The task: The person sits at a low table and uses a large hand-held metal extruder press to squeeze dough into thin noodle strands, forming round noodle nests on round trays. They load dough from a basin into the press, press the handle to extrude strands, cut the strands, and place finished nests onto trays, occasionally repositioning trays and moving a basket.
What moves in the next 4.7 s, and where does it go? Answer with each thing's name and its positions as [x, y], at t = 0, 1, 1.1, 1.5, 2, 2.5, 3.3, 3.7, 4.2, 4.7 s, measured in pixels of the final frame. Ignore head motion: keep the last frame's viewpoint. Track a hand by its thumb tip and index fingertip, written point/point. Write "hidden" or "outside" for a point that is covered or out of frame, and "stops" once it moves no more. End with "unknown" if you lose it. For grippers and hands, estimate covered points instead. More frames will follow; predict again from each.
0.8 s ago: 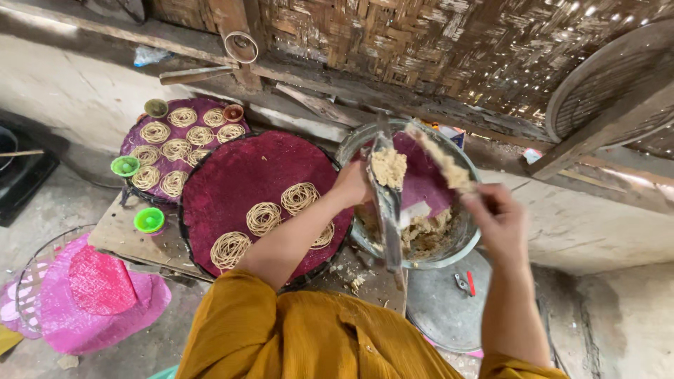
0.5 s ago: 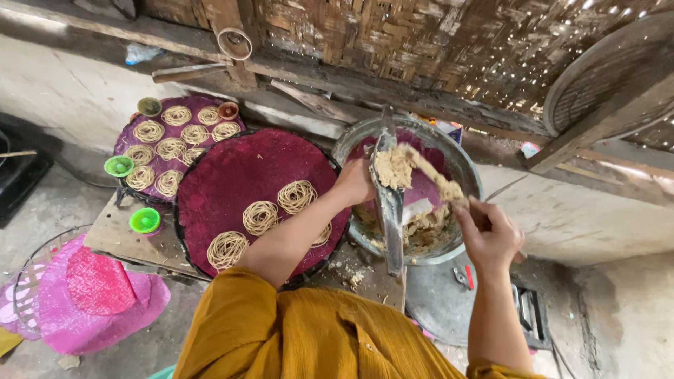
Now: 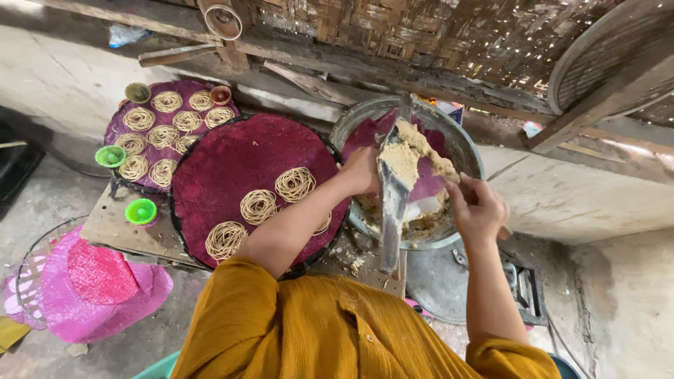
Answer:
metal extruder press barrel with handles: [396, 181] [382, 181] [384, 183] [393, 186] [368, 161] [377, 158] [372, 150] [363, 146] [307, 106] [247, 87]
wooden dough spatula: [453, 179] [457, 203] [466, 200] [485, 178] [494, 167] [460, 179] [441, 202] [444, 199] [427, 188] [467, 221]
press plunger with white piston and long handles: [406, 214] [406, 214] [406, 214] [406, 214] [406, 214] [406, 214] [406, 214] [406, 214] [363, 226] [326, 152]
left hand: [381, 176]/[381, 159] [379, 175]/[381, 160] [379, 178]/[381, 165] [388, 181]/[384, 170] [374, 158]/[373, 148] [378, 159]/[371, 140] [376, 150]/[371, 139] [376, 146]/[377, 130] [330, 132]/[342, 117] [291, 95]/[292, 76]
right hand: [450, 190]/[462, 184] [470, 215]/[469, 204] [480, 212]/[479, 200] [454, 186]/[467, 184] [478, 170]/[493, 165] [457, 186]/[464, 179] [441, 203]/[447, 197] [450, 202]/[457, 193] [426, 191]/[432, 183] [461, 228]/[471, 218]

